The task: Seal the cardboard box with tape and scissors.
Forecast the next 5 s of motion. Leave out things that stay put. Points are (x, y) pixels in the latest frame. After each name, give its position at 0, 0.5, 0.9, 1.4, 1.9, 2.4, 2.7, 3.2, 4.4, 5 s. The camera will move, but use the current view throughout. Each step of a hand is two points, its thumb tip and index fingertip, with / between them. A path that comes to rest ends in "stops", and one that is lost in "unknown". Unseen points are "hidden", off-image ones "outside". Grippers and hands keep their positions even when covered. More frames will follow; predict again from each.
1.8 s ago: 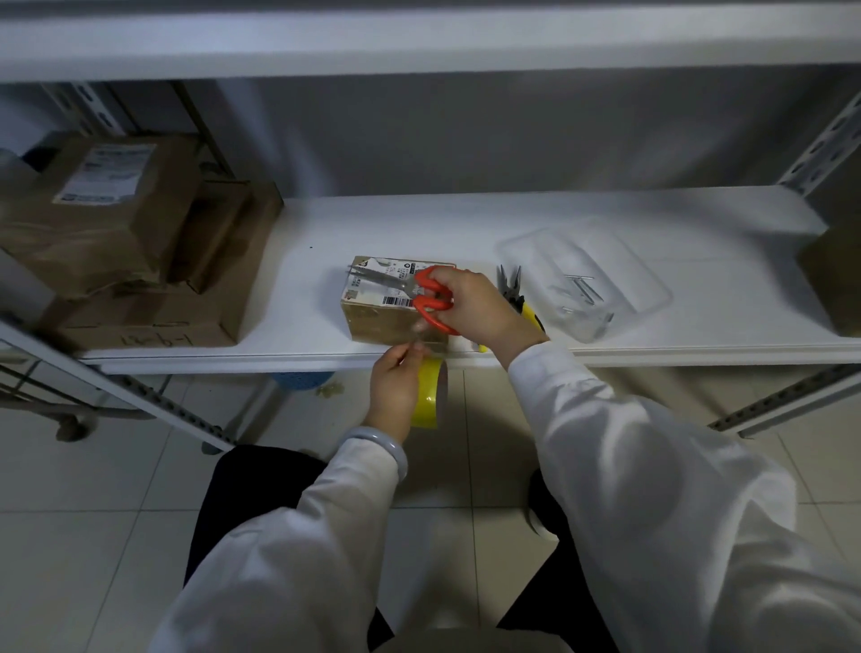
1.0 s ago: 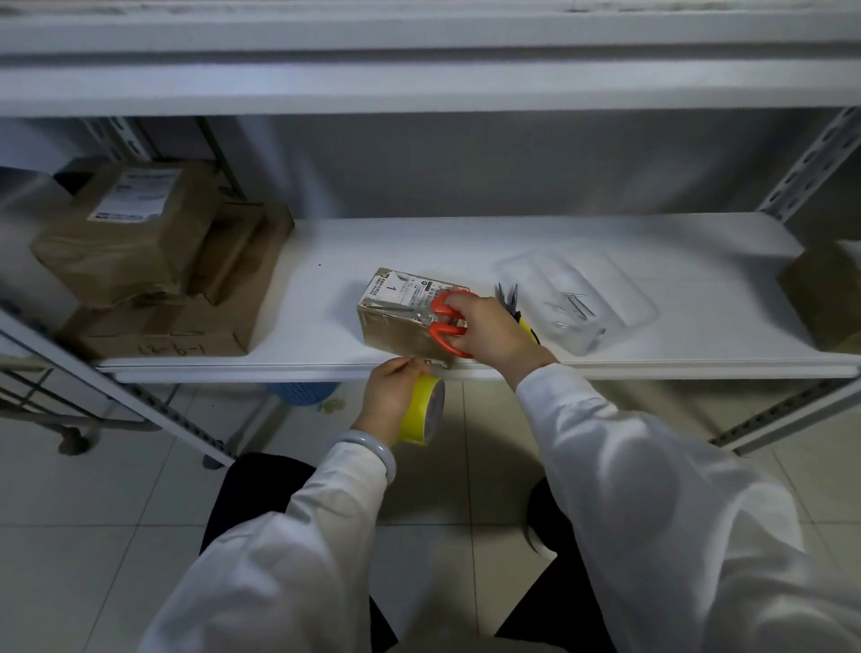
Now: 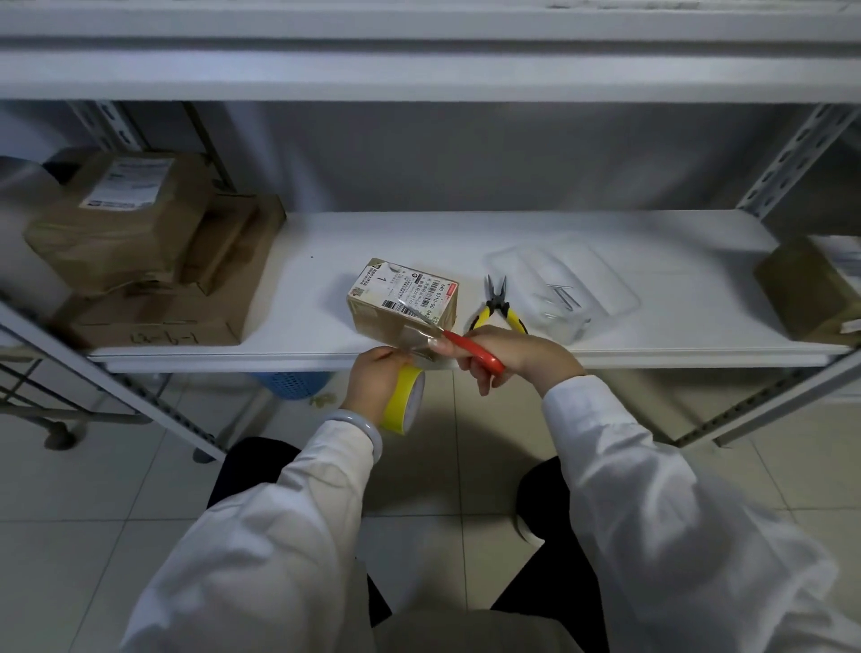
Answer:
red-handled scissors: (448, 337) (470, 360) (474, 364) (452, 366) (437, 363) (442, 357) (443, 373) (401, 299) (456, 290) (436, 296)
yellow tape roll: (402, 399) (399, 397) (399, 398) (395, 401) (384, 403) (385, 406) (377, 405) (377, 406) (399, 389) (382, 372)
left hand: (410, 352)/(415, 356) (409, 352)/(415, 355) (408, 351)/(415, 361) (406, 356)/(410, 362) (398, 361)/(398, 363) (394, 365)/(401, 369) (385, 365)/(395, 368) (383, 363)/(382, 360) (407, 340)/(418, 333) (380, 319)/(387, 323)
right hand: (426, 340)/(463, 366) (451, 367)/(494, 393) (455, 371)/(499, 394) (436, 373)/(480, 397) (418, 366)/(458, 389) (420, 360)/(460, 391) (424, 376)/(463, 403) (402, 316)/(419, 289) (448, 297)/(452, 313) (420, 308)/(426, 326)

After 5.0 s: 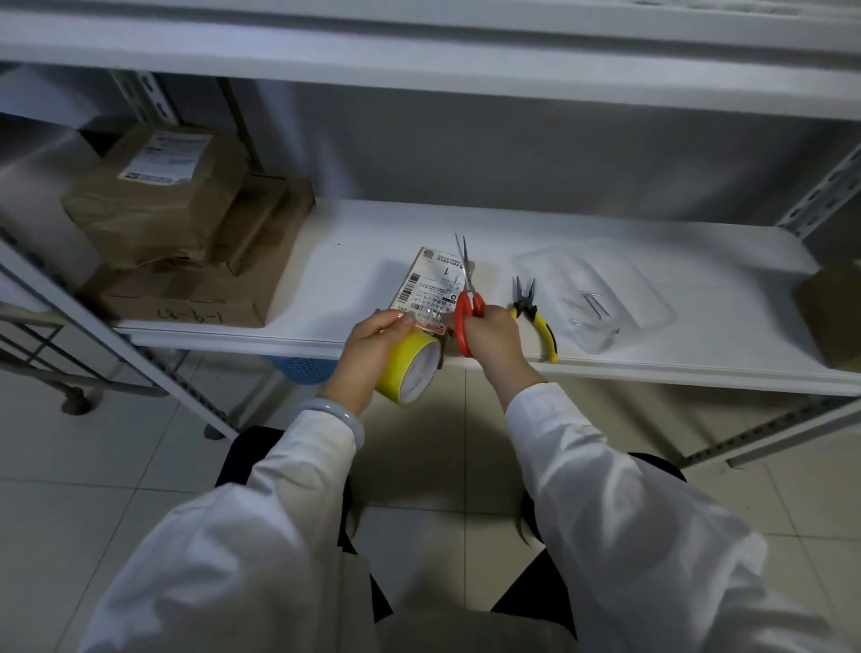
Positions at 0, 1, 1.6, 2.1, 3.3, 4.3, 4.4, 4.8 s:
red-handled scissors: (468, 295) (496, 271) (418, 273) (415, 269) (417, 270) (391, 290) stops
yellow tape roll: (410, 368) (417, 364) (408, 376) (404, 371) (407, 368) (408, 368) (407, 369) (408, 392)
left hand: (412, 314)/(420, 319) (419, 315)/(426, 317) (418, 336)/(414, 333) (392, 309)/(399, 324) (395, 298)/(404, 322) (421, 333)/(406, 327) (418, 334)/(402, 332) (412, 346)/(414, 356)
right hand: (451, 305)/(455, 324) (476, 284)/(488, 289) (400, 308)/(410, 300) (401, 293)/(409, 282) (416, 288)/(424, 264) (396, 303)/(404, 284) (396, 300)/(403, 280) (401, 300)/(405, 277)

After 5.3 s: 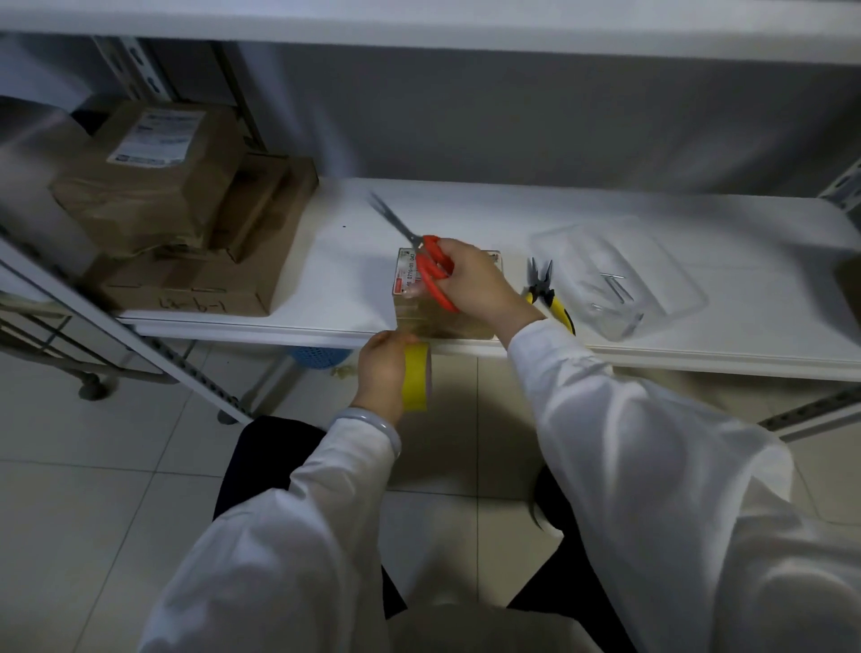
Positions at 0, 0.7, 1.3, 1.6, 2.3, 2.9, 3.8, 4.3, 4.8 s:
red-handled scissors: (420, 249) (488, 322) (457, 327) (456, 330) (456, 317) (462, 336) (410, 281) (426, 269) (490, 258)
yellow tape roll: (416, 377) (415, 384) (420, 386) (419, 388) (415, 384) (396, 364) (416, 381) (424, 375) (417, 381)
left hand: (404, 329)/(417, 335) (409, 320)/(414, 330) (413, 331)/(418, 326) (414, 330)/(417, 330) (409, 331)/(407, 328) (391, 316)/(398, 329) (409, 332)/(408, 331) (413, 322)/(422, 332) (404, 328)/(411, 336)
right hand: (412, 277)/(417, 266) (464, 341)/(514, 356) (436, 345)/(485, 355) (437, 346)/(487, 353) (433, 333)/(483, 347) (445, 363)/(494, 352) (410, 295)/(434, 271) (427, 289)/(432, 264) (462, 278)/(477, 282)

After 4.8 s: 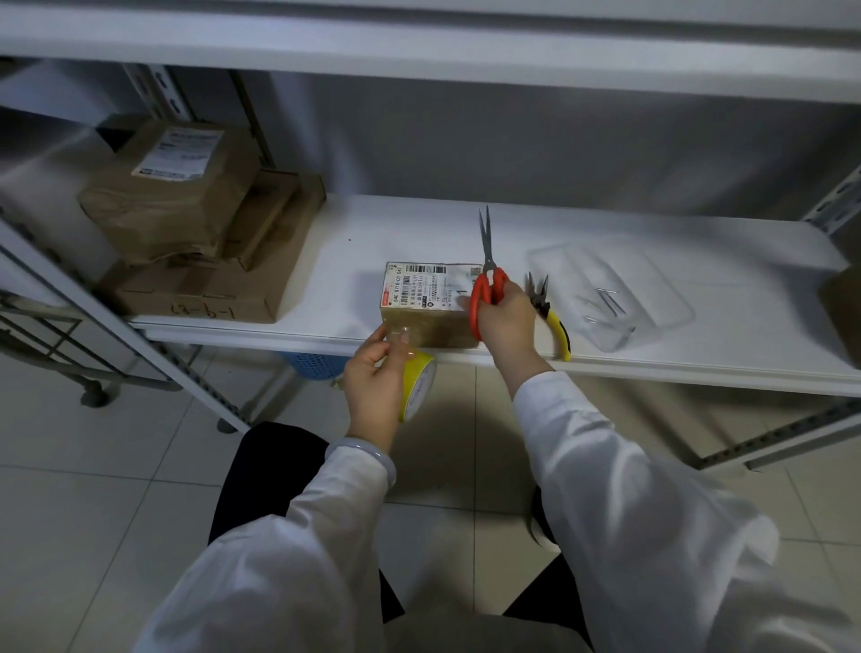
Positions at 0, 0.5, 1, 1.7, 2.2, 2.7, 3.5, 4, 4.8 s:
red-handled scissors: (488, 271) (444, 291) (467, 267) (478, 263) (470, 272) (502, 269) (460, 285) (448, 290) (436, 291)
yellow tape roll: (417, 385) (431, 374) (448, 398) (468, 380) (463, 380) (462, 383) (450, 379) (446, 375) (429, 401)
left hand: (406, 334)/(412, 342) (432, 343)/(434, 345) (475, 340)/(463, 348) (460, 326)/(473, 330) (458, 328)/(471, 336) (442, 306)/(468, 339) (453, 319)/(452, 327) (467, 345)/(456, 335) (430, 345)/(442, 362)
right hand: (462, 288)/(476, 293) (422, 337)/(437, 317) (456, 304)/(472, 297) (468, 287)/(472, 283) (467, 288)/(472, 284) (471, 289)/(489, 278) (452, 312)/(456, 294) (452, 305)/(453, 288) (440, 302)/(447, 286)

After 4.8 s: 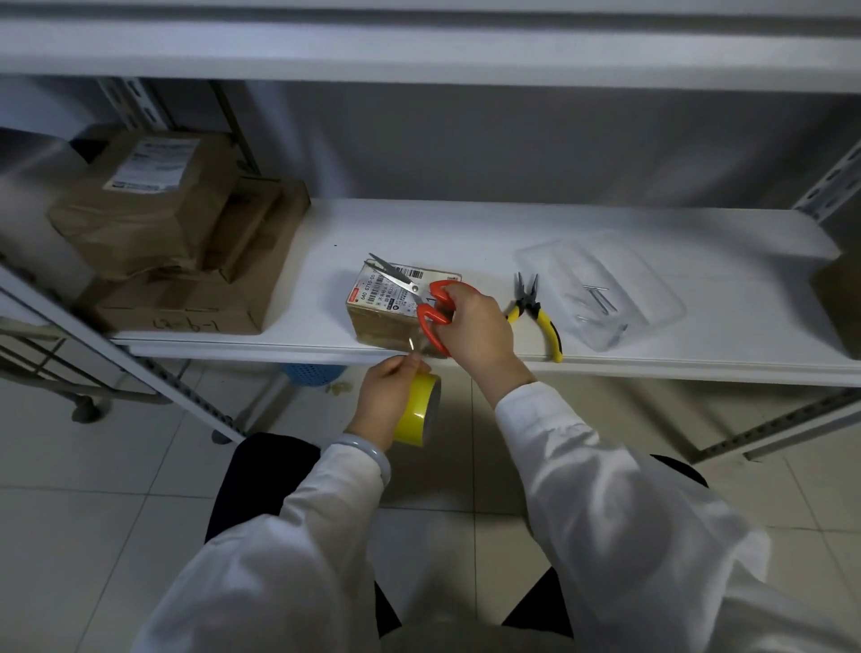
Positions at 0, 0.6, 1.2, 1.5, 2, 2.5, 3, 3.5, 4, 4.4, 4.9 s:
red-handled scissors: (421, 296) (472, 330) (491, 360) (465, 352) (461, 357) (466, 369) (408, 309) (419, 308) (475, 265) (528, 292) (532, 304)
yellow tape roll: (418, 409) (415, 413) (416, 411) (413, 409) (413, 408) (398, 420) (406, 413) (404, 412) (420, 395) (444, 385) (435, 387)
left hand: (417, 351)/(430, 369) (419, 356)/(431, 372) (420, 356)/(432, 372) (418, 354)/(427, 370) (417, 352)/(426, 356) (402, 372)/(414, 381) (410, 364)/(416, 375) (409, 359)/(415, 368) (420, 339)/(432, 353) (446, 328)/(458, 346) (438, 330)/(449, 348)
right hand: (426, 308)/(433, 291) (450, 338)/(487, 365) (470, 371)/(519, 386) (443, 363)/(495, 373) (432, 371)/(480, 380) (433, 388)/(482, 386) (422, 318)/(426, 289) (431, 317)/(433, 289) (449, 290)/(482, 284) (516, 314)/(531, 304) (531, 317)/(546, 308)

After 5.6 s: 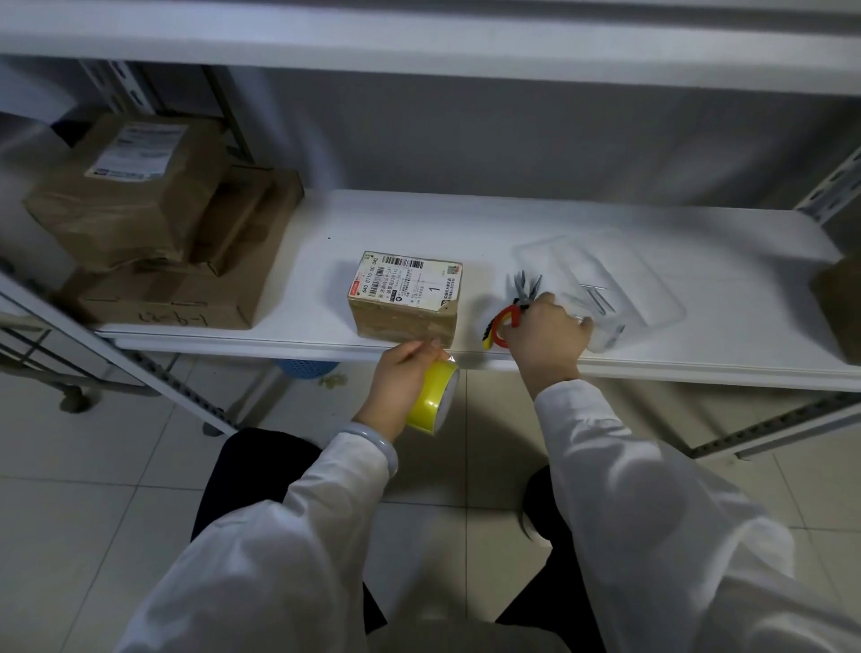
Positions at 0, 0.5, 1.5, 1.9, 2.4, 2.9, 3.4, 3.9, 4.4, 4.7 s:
small cardboard box with white label: (405, 296) (405, 296) (405, 296) (405, 296) (405, 296) (405, 296) (406, 297) (439, 279) (459, 270) (457, 259)
yellow tape roll: (432, 394) (438, 396) (438, 402) (441, 396) (431, 373) (430, 364) (367, 344) (362, 303) (368, 297) (368, 297)
left hand: (438, 334)/(447, 350) (443, 335)/(455, 353) (428, 322)/(445, 343) (424, 323)/(441, 328) (447, 362)/(430, 328) (441, 363)/(432, 354) (370, 350)/(366, 336) (371, 330)/(381, 312) (411, 285)/(417, 285) (435, 295)/(441, 271)
right hand: (520, 320)/(540, 312) (518, 297)/(517, 286) (441, 332)/(440, 320) (444, 330)/(438, 325) (436, 331)/(436, 332) (435, 324)/(440, 309) (438, 323)/(428, 263) (440, 306)/(483, 276) (467, 284)/(489, 282) (479, 287)/(477, 280)

